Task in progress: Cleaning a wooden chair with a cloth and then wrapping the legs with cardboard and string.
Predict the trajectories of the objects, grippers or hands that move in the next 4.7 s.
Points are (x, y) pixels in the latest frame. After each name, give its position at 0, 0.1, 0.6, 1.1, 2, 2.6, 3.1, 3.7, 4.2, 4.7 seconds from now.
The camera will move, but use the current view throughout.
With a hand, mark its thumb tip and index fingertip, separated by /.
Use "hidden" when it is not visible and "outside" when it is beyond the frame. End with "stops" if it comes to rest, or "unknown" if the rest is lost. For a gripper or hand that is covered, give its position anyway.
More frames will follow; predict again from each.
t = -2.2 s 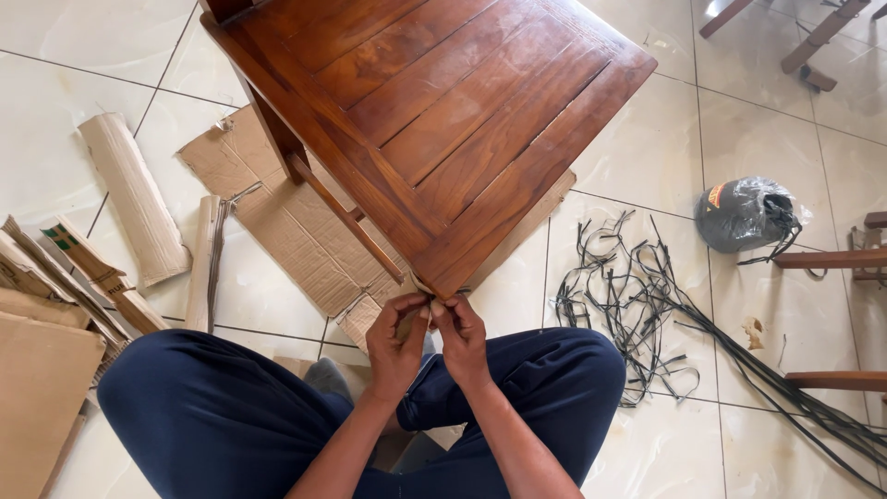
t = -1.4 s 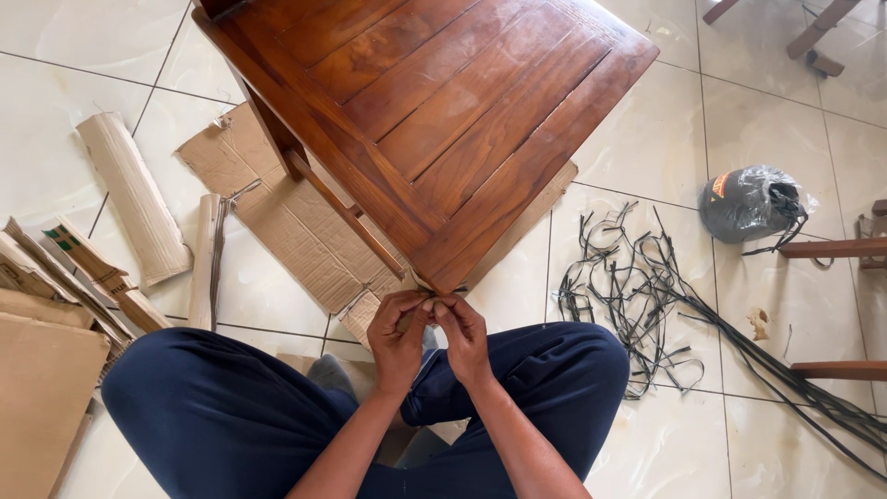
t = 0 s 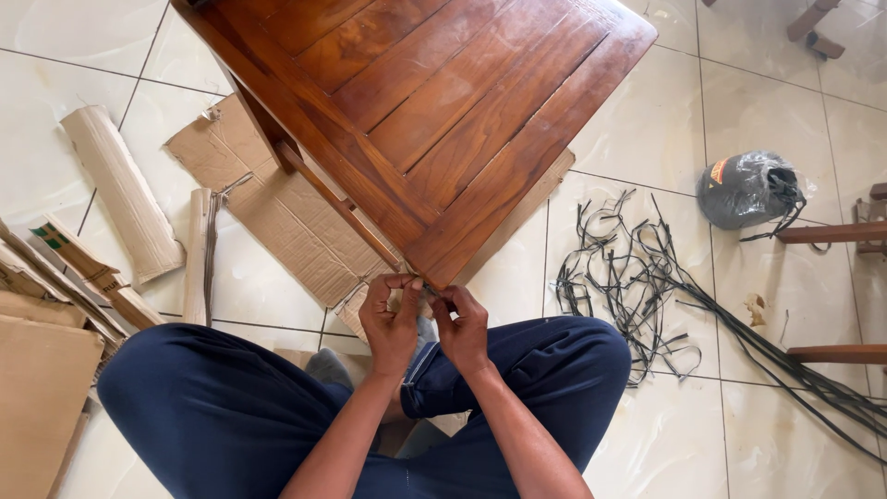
short black string: (425, 287) (425, 287) (428, 289) (427, 292) (425, 289) (414, 273) stops
left hand: (416, 281)/(412, 284) (416, 282)/(412, 285) (422, 288)/(416, 283) (425, 288)/(422, 287) (424, 291)/(411, 295) (414, 301)/(405, 302) (394, 315)/(383, 317) (378, 318)/(372, 322) (409, 303)/(404, 305) (447, 319)/(440, 323)
right hand: (433, 297)/(438, 294) (432, 298)/(437, 295) (430, 300)/(433, 297) (430, 298)/(425, 290) (424, 299)/(426, 296) (410, 329)/(416, 326) (383, 357)/(387, 346) (371, 362)/(381, 356) (398, 347)/(408, 339) (409, 355)/(422, 339)

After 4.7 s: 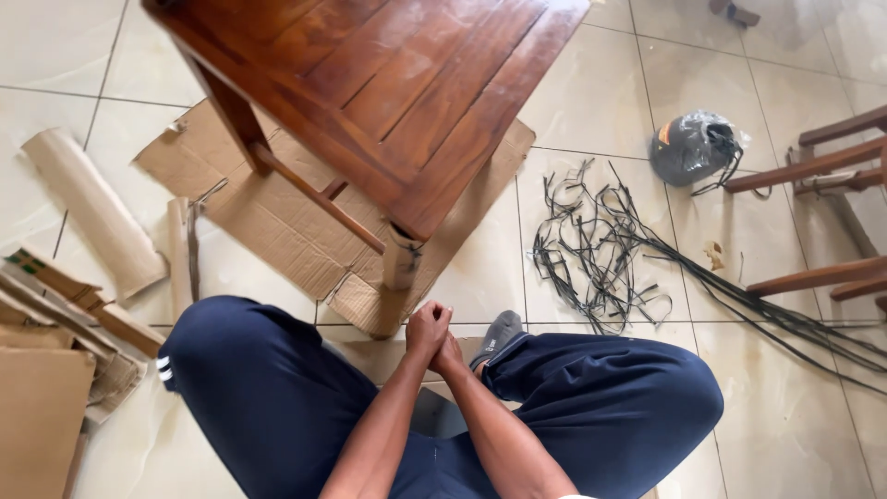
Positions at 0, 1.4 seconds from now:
left hand: (447, 304)/(440, 309) (464, 324)/(456, 325)
right hand: (413, 347)/(423, 329) (507, 294)/(522, 287)

